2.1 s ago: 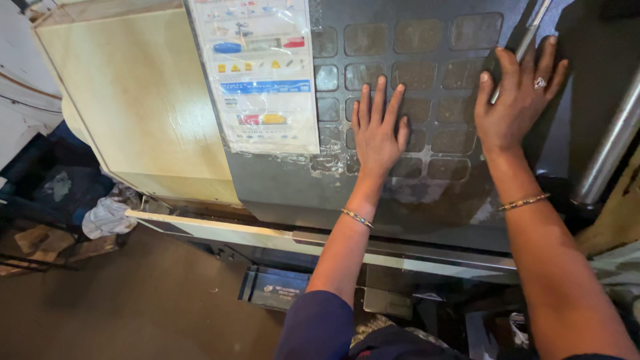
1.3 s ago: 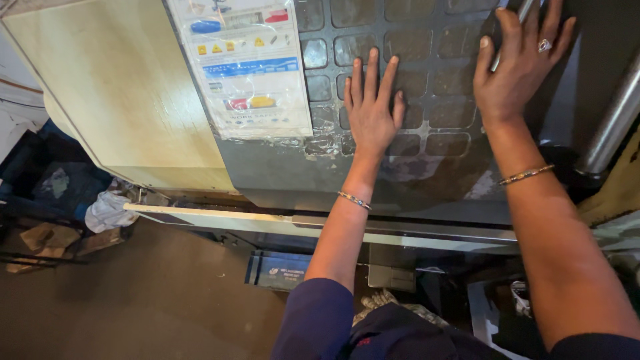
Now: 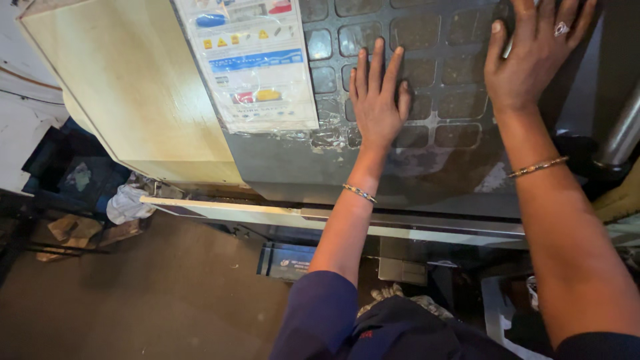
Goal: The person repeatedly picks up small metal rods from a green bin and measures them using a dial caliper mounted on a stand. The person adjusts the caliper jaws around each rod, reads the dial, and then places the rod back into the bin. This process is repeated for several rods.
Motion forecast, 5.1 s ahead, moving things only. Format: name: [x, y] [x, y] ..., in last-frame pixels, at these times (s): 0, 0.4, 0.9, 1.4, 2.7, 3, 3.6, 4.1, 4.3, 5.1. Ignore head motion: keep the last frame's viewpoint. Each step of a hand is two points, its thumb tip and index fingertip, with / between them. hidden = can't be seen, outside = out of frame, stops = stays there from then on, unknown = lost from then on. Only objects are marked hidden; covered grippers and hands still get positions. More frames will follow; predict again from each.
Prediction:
small steel rod: [518, 30] [522, 25] [521, 26] [519, 29] [517, 28] [504, 30] [497, 32] [506, 26] [517, 16] [516, 21]
left hand: [403, 84]/[398, 52] [403, 85]/[397, 52] [402, 83]/[397, 51] [402, 84]/[397, 51] [399, 82]/[394, 50] [395, 80]/[390, 48] [391, 80]/[385, 48] [392, 81]/[385, 49] stops
right hand: [501, 29]/outside [496, 28]/outside [497, 28]/outside [492, 26]/outside [499, 34]/outside [491, 31]/outside [490, 29]/[497, 1] [493, 32]/outside [497, 37]/[505, 3] [494, 34]/outside

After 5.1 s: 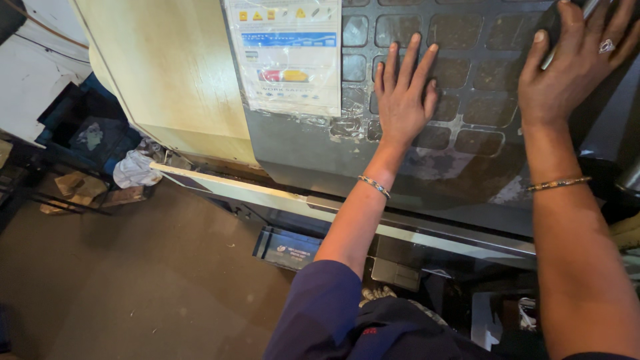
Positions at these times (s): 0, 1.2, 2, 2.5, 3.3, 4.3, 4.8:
small steel rod: [571, 32] [571, 37] [572, 37] [573, 38] [576, 36] [579, 34] [586, 37]
right hand: [545, 43]/[563, 4] [543, 34]/[567, 4] [552, 40]/outside [550, 37]/outside [548, 34]/[566, 4] [544, 35]/[568, 9] [548, 44]/[576, 13]

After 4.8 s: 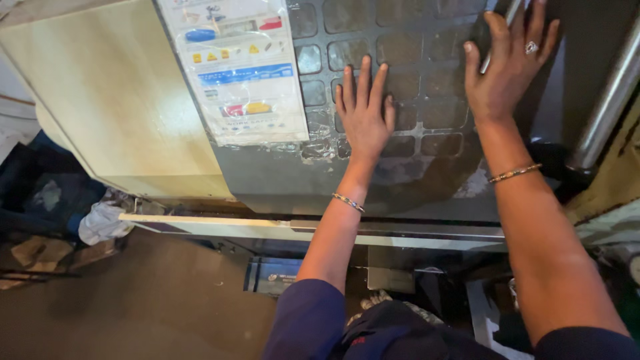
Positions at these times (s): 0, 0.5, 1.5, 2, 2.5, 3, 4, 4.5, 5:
grey sliding machine door with grid window: [399, 48] [399, 48] [383, 55] [238, 108] [216, 125] [212, 106] stops
small steel rod: [501, 34] [562, 50] [595, 62] [351, 94] hidden hidden [426, 109] [408, 97] [418, 79]
small steel rod with machined tip: hidden hidden hidden hidden [398, 89] [398, 89] [398, 89] [401, 89] [426, 114]
left hand: [387, 96]/[383, 65] [469, 115]/[466, 76] [552, 160]/[551, 138] [362, 149]/[355, 138] [305, 142]/[296, 132] [301, 145]/[295, 135] [382, 138]/[391, 113] [380, 129]/[386, 105] [378, 126]/[382, 102]
right hand: [471, 44]/[488, 15] [518, 52]/[558, 14] [585, 49]/[601, 35] [346, 84]/[351, 80] unknown

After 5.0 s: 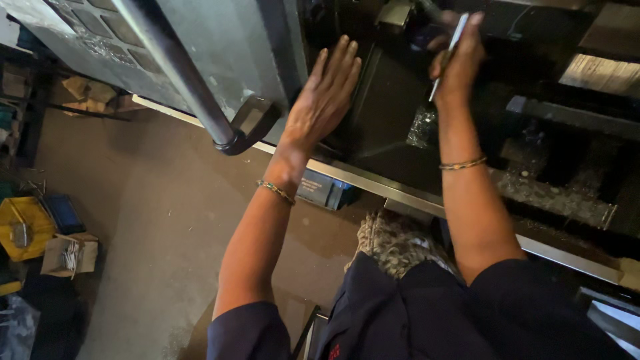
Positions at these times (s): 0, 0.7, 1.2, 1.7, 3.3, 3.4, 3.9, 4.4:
grey sliding machine door with grid window: [140, 35] [140, 35] [140, 35] [140, 35] [140, 35] [140, 35] [125, 44] [143, 33]
small steel rod: [434, 12] [436, 3] [440, 2] outside hidden hidden [361, 62] [361, 62]
small steel rod with machined tip: [448, 56] [457, 33] [457, 41] [438, 41] [437, 22] [422, 2] [276, 26] hidden
left hand: [345, 86]/[356, 52] [345, 86]/[357, 51] [347, 90]/[354, 53] [350, 85]/[357, 50] [338, 107]/[350, 73] [315, 108]/[325, 75] [209, 102]/[174, 76] [262, 121]/[244, 101]
right hand: [480, 24]/[448, 22] outside outside outside [418, 14]/[428, 3] outside/[393, 14] outside/[219, 22] unknown

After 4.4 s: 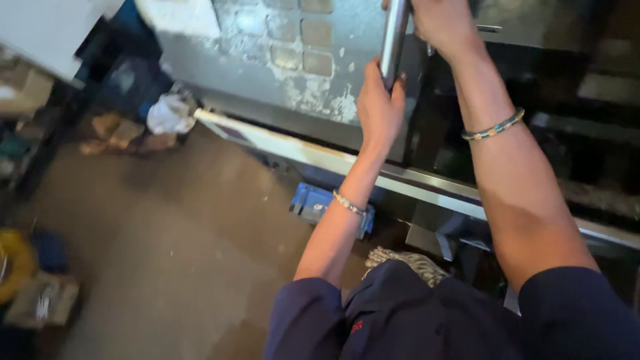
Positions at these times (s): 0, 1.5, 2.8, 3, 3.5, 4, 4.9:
grey sliding machine door with grid window: [290, 20] [528, 9] stops
left hand: [400, 75]/[383, 61] outside outside [610, 337]/[630, 339] outside outside outside

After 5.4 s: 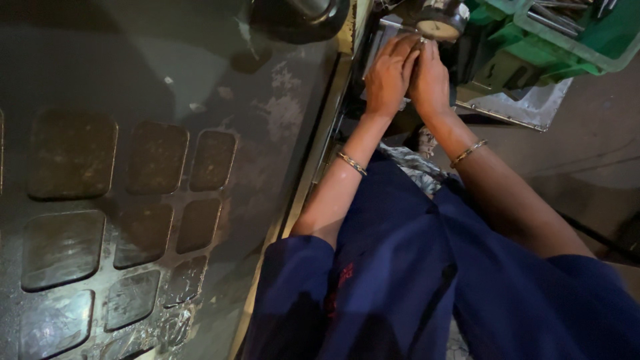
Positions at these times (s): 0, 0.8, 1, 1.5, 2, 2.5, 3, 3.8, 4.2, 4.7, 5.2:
left hand: [416, 50]/[416, 35] [415, 53]/[415, 36] [416, 50]/[416, 34] [416, 64]/[416, 49] [416, 58]/[416, 45] [415, 47]/[415, 33] [417, 47]/[416, 34] [418, 48]/[416, 35] [416, 49]/[413, 36] [414, 47]/[410, 35] [416, 60]/[410, 44]

